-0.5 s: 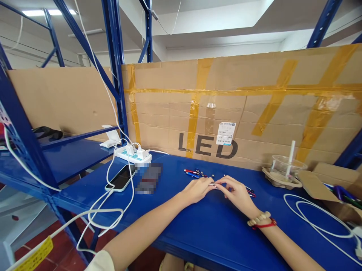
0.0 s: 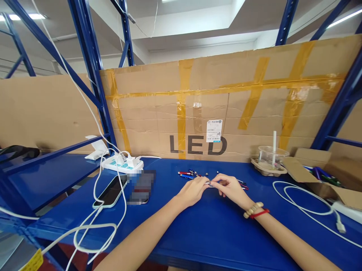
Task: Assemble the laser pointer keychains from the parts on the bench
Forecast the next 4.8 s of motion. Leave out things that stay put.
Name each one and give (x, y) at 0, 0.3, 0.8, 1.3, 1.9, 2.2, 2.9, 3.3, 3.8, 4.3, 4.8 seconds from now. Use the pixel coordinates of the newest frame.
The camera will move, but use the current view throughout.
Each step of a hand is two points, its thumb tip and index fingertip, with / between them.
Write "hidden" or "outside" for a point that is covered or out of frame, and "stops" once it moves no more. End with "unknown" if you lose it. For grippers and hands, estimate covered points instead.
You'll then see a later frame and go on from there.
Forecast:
right hand: (210, 182)/(212, 185) (211, 183)/(212, 185) (210, 183)/(210, 184) (211, 183)/(210, 184) (211, 183)/(210, 184) (210, 183)/(208, 182) (209, 183)/(209, 181) (208, 185)/(210, 185) (209, 186)/(209, 184) (211, 188)/(213, 189) (211, 192)/(217, 194)

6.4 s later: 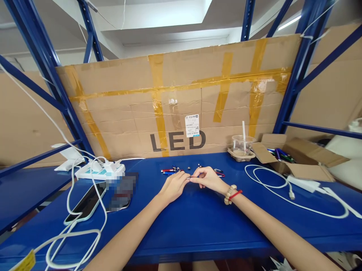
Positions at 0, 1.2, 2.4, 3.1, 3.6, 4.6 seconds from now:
left hand: (189, 179)/(190, 179) (189, 181)/(190, 181) (189, 182)/(193, 182) (189, 179)/(193, 175) (187, 177)/(191, 173) (192, 185)/(193, 187)
right hand: (190, 181)/(193, 180) (189, 181)/(192, 182) (191, 180)/(194, 183) (190, 178)/(195, 180) (190, 175)/(192, 176) (195, 186)/(197, 186)

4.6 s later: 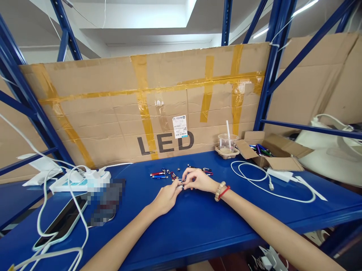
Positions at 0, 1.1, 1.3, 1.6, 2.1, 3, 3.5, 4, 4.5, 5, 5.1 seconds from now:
left hand: (181, 187)/(182, 189) (180, 184)/(181, 184) (180, 184)/(182, 178) (179, 182)/(181, 181) (178, 181)/(181, 178) (181, 183)/(184, 181) (180, 183)/(183, 180) (180, 183)/(183, 180) (178, 181)/(181, 178) stops
right hand: (183, 189)/(186, 188) (180, 181)/(185, 183) (180, 180)/(185, 183) (179, 180)/(184, 182) (234, 141)/(239, 138) (272, 155)/(295, 151) (272, 150)/(298, 145) (271, 146)/(286, 141) (204, 154)/(202, 154) (183, 184)/(177, 181) (183, 183)/(177, 180)

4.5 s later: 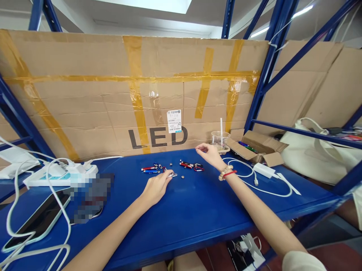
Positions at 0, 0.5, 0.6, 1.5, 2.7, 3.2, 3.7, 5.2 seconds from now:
small laser pointer keychain with metal clip: (171, 175) (170, 176) (170, 176) (172, 178) (161, 174) (162, 169) (164, 170) (168, 176)
left hand: (170, 177)/(174, 174) (170, 178)/(173, 175) (169, 178)/(172, 175) (171, 181)/(175, 178) (160, 174)/(162, 173) (162, 171)/(165, 166) (163, 170)/(166, 170) (168, 177)/(170, 177)
right hand: (197, 150)/(196, 150) (175, 180)/(170, 176) (176, 179)/(170, 175) (177, 179)/(174, 177) (161, 176)/(162, 173) (165, 170)/(164, 168) (168, 168)/(166, 165) (169, 176)/(170, 176)

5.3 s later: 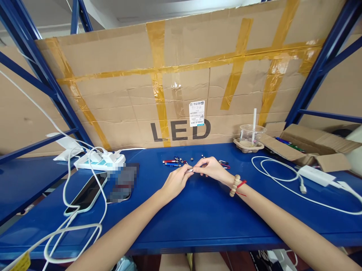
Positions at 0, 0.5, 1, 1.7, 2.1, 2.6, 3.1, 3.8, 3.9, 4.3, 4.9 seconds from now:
left hand: (192, 172)/(194, 172) (193, 170)/(194, 163) (192, 168)/(196, 166) (191, 173)/(194, 175) (191, 173)/(191, 176) (192, 171)/(195, 166) (191, 166)/(194, 166) (194, 173)/(192, 177) (193, 174)/(192, 178) (192, 172)/(197, 167) (188, 165)/(192, 165)
right hand: (192, 170)/(193, 170) (193, 166)/(194, 169) (192, 166)/(194, 164) (195, 173)/(196, 173) (193, 172)/(196, 173) (192, 167)/(195, 171) (196, 166)/(193, 163) (196, 174)/(200, 175) (195, 175)/(201, 175) (193, 170)/(197, 173) (201, 153)/(202, 159)

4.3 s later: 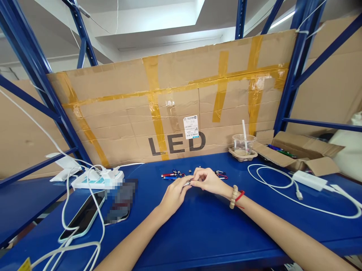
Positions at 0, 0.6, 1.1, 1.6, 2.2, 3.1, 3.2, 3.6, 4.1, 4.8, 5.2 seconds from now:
small laser pointer keychain with metal clip: (188, 183) (186, 178) (176, 175) (176, 178) (180, 184) (178, 178) (178, 178) (181, 180) (184, 180) stops
left hand: (190, 185)/(194, 179) (185, 178)/(189, 178) (174, 170)/(177, 174) (178, 174)/(179, 179) (184, 177)/(182, 181) (181, 176)/(180, 177) (181, 176)/(179, 176) (183, 179)/(182, 178) (188, 179)/(187, 181) (188, 180)/(188, 181) (188, 180)/(190, 178)
right hand: (190, 183)/(195, 185) (197, 165)/(199, 171) (193, 185)/(194, 185) (192, 184)/(190, 184) (189, 185)/(187, 184) (185, 205)/(184, 201) (187, 198)/(186, 196) (191, 181)/(186, 179) (190, 175)/(189, 174) (190, 176)/(189, 176) (189, 178)/(189, 178)

